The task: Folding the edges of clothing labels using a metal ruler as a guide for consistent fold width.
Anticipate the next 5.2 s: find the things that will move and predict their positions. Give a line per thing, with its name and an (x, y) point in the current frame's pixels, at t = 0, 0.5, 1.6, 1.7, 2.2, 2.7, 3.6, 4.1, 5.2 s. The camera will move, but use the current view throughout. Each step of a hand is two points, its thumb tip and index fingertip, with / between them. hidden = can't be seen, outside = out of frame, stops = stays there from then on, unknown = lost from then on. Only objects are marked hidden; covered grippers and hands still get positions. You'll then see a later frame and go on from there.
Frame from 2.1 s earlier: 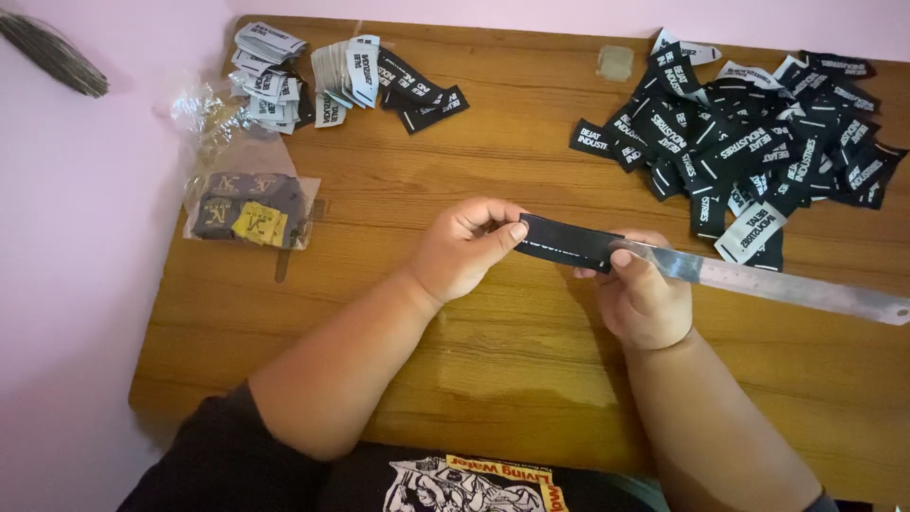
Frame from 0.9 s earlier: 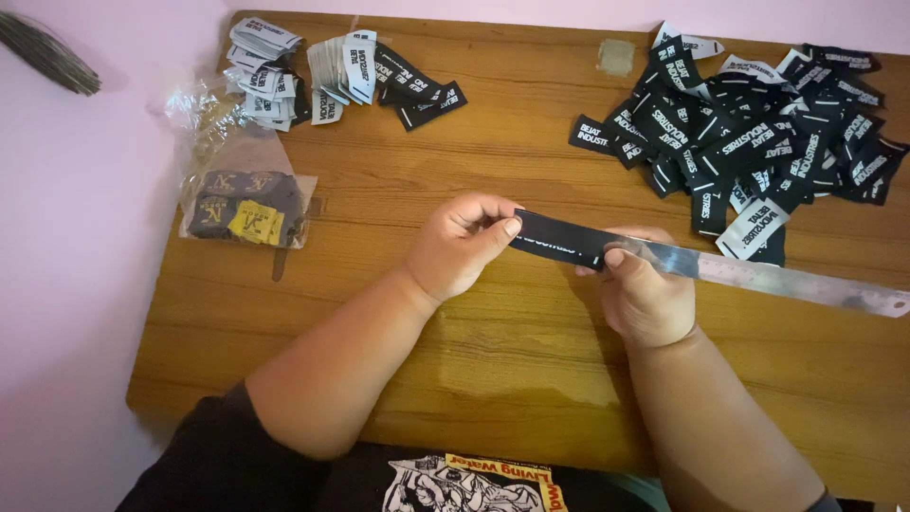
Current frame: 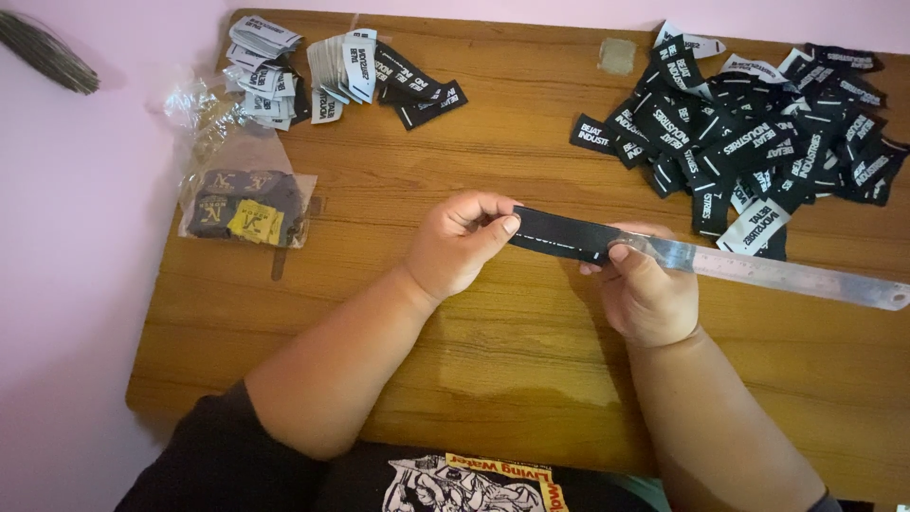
metal ruler: (708, 262) (707, 260) (685, 240) (685, 242) (689, 240) (682, 235) (696, 234) (707, 253) (713, 252)
black clothing label with white lettering: (563, 236) (563, 236) (555, 233) (555, 233) (555, 232) (552, 229) (542, 244) (534, 239) (545, 248)
left hand: (514, 224)/(516, 210) (511, 222)/(515, 209) (513, 220)/(516, 208) (516, 217)/(519, 205) (509, 217)/(513, 204) (506, 213)/(510, 201) (525, 238)/(532, 233) (525, 226)/(525, 216) (532, 238)/(537, 223)
right hand: (611, 258)/(603, 240) (610, 256)/(604, 235) (606, 238)/(603, 223) (604, 241)/(602, 224) (599, 237)/(596, 229) (595, 233)/(595, 221) (578, 249)/(573, 219) (593, 245)/(590, 210) (573, 244)/(571, 261)

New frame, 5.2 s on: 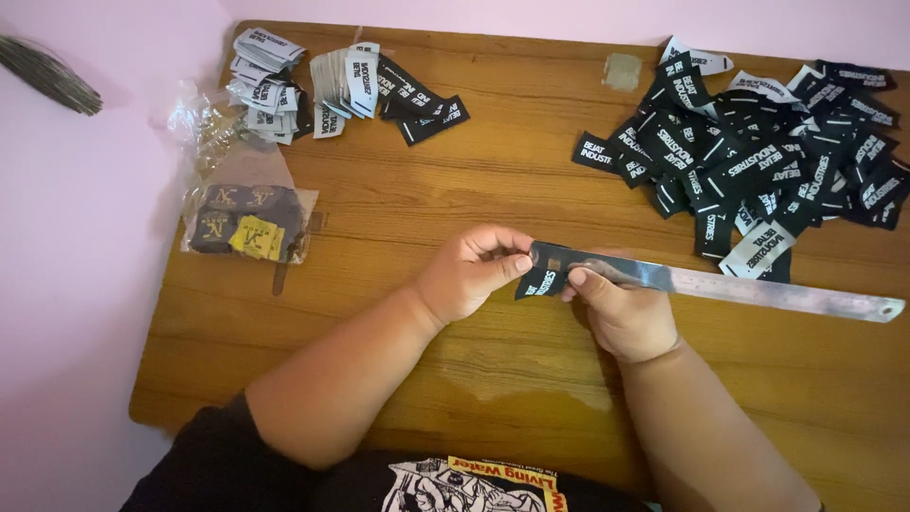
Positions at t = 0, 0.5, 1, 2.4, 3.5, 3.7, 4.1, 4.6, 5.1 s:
black clothing label with white lettering: (543, 274) (544, 279) (546, 272) (537, 303) (562, 261) (568, 254) (566, 255) (562, 255) (559, 261)
left hand: (531, 264)/(535, 249) (529, 263)/(531, 249) (532, 265)/(532, 245) (538, 284)/(555, 264) (522, 250)/(519, 250) (526, 259)/(525, 246) (524, 251)/(524, 232) (521, 248)/(518, 238) (518, 247)/(515, 237)
right hand: (570, 272)/(568, 288) (574, 270)/(570, 284) (573, 258)/(562, 280) (542, 288)/(546, 276) (576, 272)/(587, 273) (585, 262)/(596, 264) (588, 264)/(594, 264) (599, 272)/(594, 263) (590, 256)/(584, 251)

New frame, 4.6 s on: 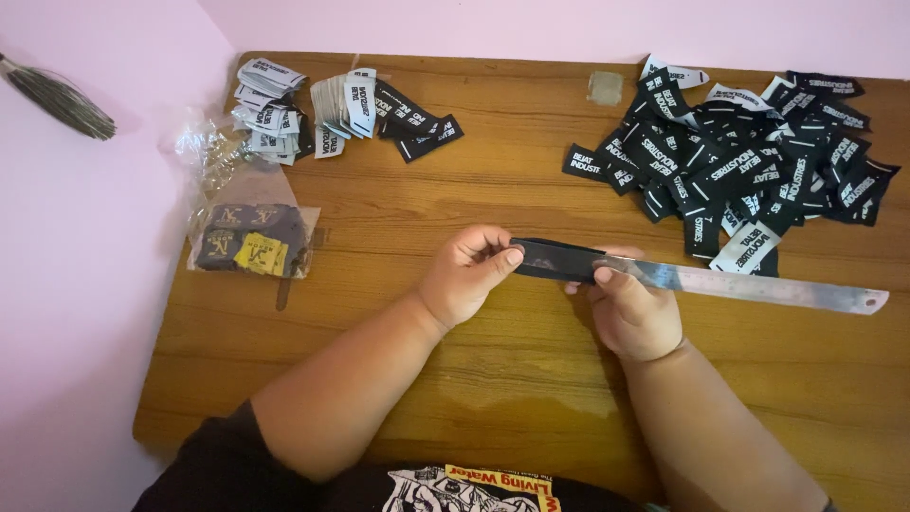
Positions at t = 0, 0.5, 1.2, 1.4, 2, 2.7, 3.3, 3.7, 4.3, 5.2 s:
metal ruler: (697, 280) (694, 272) (691, 270) (689, 268) (687, 269) (684, 267) (700, 269) (674, 266) (709, 278) (717, 297)
black clothing label with white lettering: (557, 259) (554, 265) (555, 263) (557, 265) (559, 265) (559, 262) (557, 265) (544, 305) (513, 278) (547, 284)
left hand: (518, 255)/(514, 246) (515, 253)/(511, 245) (518, 251)/(517, 231) (518, 252)/(517, 233) (519, 250)/(518, 232) (520, 250)/(518, 235) (520, 252)/(516, 241) (517, 276)/(535, 263) (523, 255)/(514, 242) (527, 273)/(527, 253)
right hand: (593, 273)/(589, 266) (584, 257)/(578, 253) (599, 266)/(598, 246) (602, 263)/(595, 249) (608, 266)/(596, 247) (607, 263)/(596, 245) (599, 260)/(594, 246) (568, 294)/(565, 277) (581, 261)/(591, 252) (576, 268)/(572, 262)

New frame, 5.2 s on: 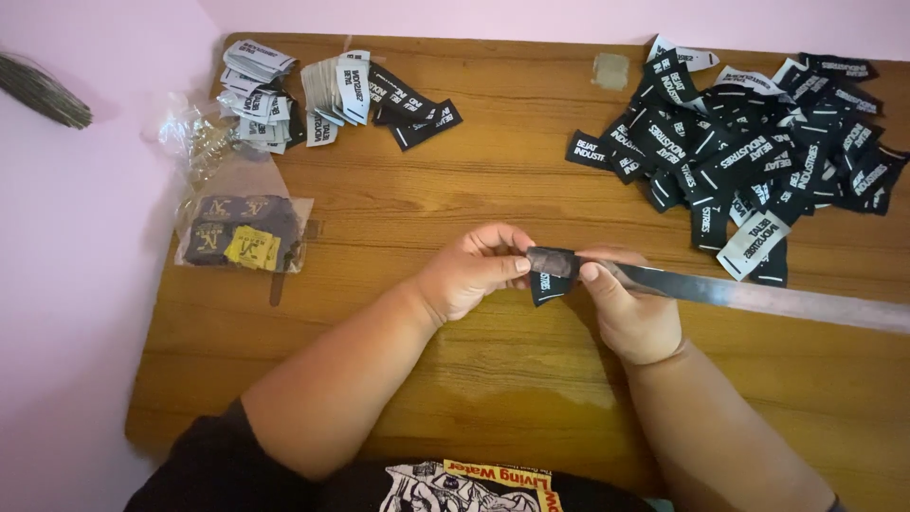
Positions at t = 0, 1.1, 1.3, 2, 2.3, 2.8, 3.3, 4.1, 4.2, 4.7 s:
metal ruler: (728, 293) (727, 291) (727, 292) (727, 294) (727, 295) (694, 292) (649, 293) stops
black clothing label with white lettering: (550, 279) (543, 283) (543, 284) (545, 284) (547, 282) (546, 296) (548, 297) (535, 270) (541, 268) (548, 269)
left hand: (529, 267)/(529, 246) (530, 270)/(527, 249) (531, 269)/(528, 250) (532, 267)/(528, 248) (532, 269)/(531, 250) (544, 286)/(550, 259) (541, 273)/(538, 256) (515, 242)/(510, 238) stops
right hand: (580, 262)/(576, 256) (565, 259)/(566, 277) (569, 263)/(569, 283) (560, 268)/(560, 270) (571, 268)/(569, 274) (560, 262)/(562, 267) (552, 276)/(544, 277) (570, 272)/(569, 276) (585, 267)/(582, 270) (597, 261)/(592, 264)

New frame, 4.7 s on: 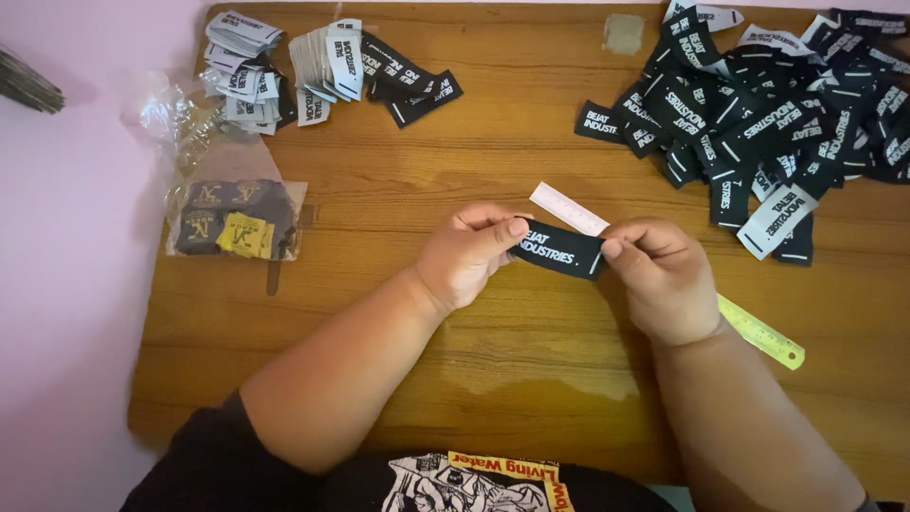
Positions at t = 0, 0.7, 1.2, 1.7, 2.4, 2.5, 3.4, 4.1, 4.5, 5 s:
black clothing label with white lettering: (557, 250) (560, 256) (554, 280) (558, 267) (559, 259) (563, 257) (582, 225) (565, 274) (557, 241) (565, 239)
left hand: (525, 225)/(522, 220) (527, 246)/(534, 226) (548, 270)/(550, 271) (539, 248)/(545, 247) (530, 221)/(536, 229) (528, 222)/(533, 234) (540, 239)/(534, 230) (545, 262)/(543, 231) (526, 223)/(523, 225) (529, 226)/(523, 225)
right hand: (610, 241)/(605, 244) (590, 249)/(591, 248) (557, 282)/(558, 290) (557, 270)/(554, 268) (582, 252)/(580, 255) (590, 251)/(586, 253) (610, 221)/(614, 219) (559, 281)/(558, 269) (592, 234)/(589, 239) (607, 232)/(604, 243)

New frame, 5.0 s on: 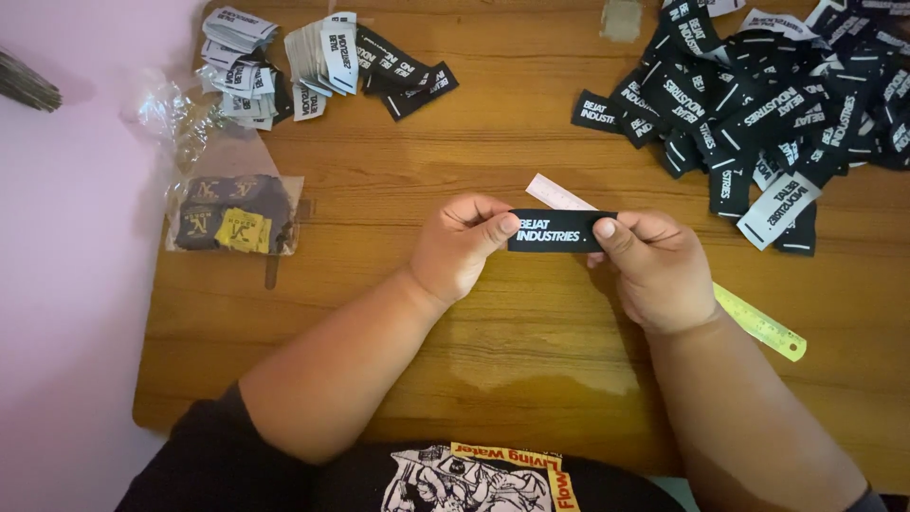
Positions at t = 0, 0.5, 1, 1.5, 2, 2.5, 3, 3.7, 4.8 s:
metal ruler: (664, 265) (664, 265) (664, 265) (664, 265) (664, 265) (664, 265) (664, 265) (664, 265) (551, 392)
black clothing label with white lettering: (559, 230) (557, 234) (554, 229) (581, 224) hidden hidden hidden hidden hidden
black clothing label with pale reverse: (422, 91) (422, 91) (422, 91) (422, 91) (422, 91) (422, 91) (436, 113) (429, 96) (361, 90)
left hand: (522, 217)/(517, 217) (513, 213)/(508, 220) (515, 213)/(510, 214) (473, 173)/(478, 172) (433, 156)/(472, 154) (513, 182)/(513, 176) (411, 153)/(393, 137) (392, 138)/(393, 129) (314, 86)/(362, 59)
right hand: (602, 223)/(599, 234) (601, 228)/(598, 240) (596, 224)/(594, 236) (610, 230)/(608, 241) (578, 281)/(609, 236) (550, 291)/(588, 237) (553, 291)/(592, 237) (552, 287)/(588, 240) (491, 486)/(490, 383)

